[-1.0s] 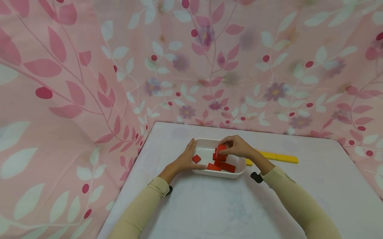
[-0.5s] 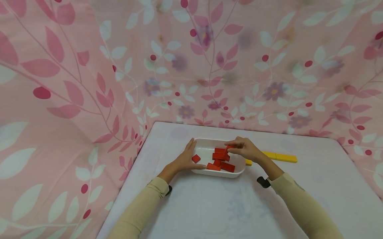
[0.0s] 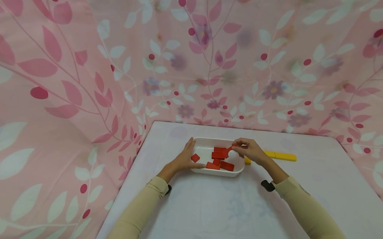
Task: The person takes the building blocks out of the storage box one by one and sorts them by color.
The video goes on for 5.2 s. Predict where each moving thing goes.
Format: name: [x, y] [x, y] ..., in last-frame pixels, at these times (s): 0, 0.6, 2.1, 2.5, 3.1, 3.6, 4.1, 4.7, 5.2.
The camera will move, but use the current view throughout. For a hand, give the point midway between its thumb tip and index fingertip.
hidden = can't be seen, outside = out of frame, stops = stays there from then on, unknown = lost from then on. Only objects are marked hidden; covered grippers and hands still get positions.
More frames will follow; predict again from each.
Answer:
red rectangular block: [230, 149] [235, 149] [256, 164] [252, 167] stops
right hand: [231, 148] [238, 149] [260, 169] [255, 170] [253, 170] [253, 170] [255, 169] [254, 170] [254, 160]

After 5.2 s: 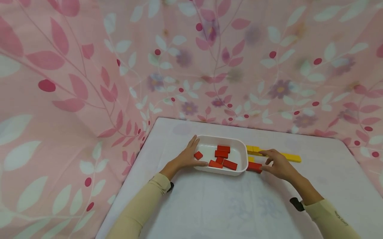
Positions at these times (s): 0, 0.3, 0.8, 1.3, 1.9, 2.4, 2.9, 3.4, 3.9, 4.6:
right hand: [259, 160] [250, 159] [234, 159] [228, 160] [224, 163] [225, 166] [223, 165] [223, 162] stops

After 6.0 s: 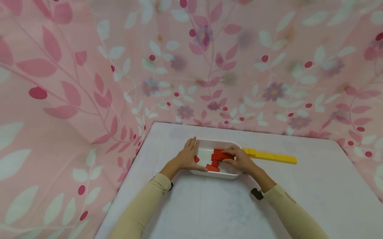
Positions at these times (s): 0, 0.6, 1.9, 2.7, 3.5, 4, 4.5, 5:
red rectangular block: [227, 156] [235, 158] [270, 168] [265, 171] stops
right hand: [221, 158] [231, 160] [265, 170] [260, 173] stops

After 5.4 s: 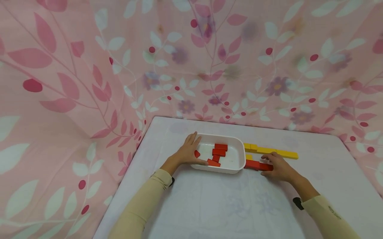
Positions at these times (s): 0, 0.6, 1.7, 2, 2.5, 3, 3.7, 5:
right hand: [260, 168] [263, 162] [232, 158] [223, 154] [215, 151] stops

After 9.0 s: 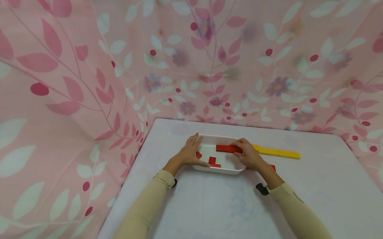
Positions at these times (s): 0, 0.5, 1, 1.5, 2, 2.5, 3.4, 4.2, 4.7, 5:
red rectangular block: [235, 149] [248, 149] [264, 155] [272, 158] [281, 162] [284, 166] stops
right hand: [230, 151] [244, 151] [261, 156] [269, 159] [277, 163] [280, 168] [280, 170] stops

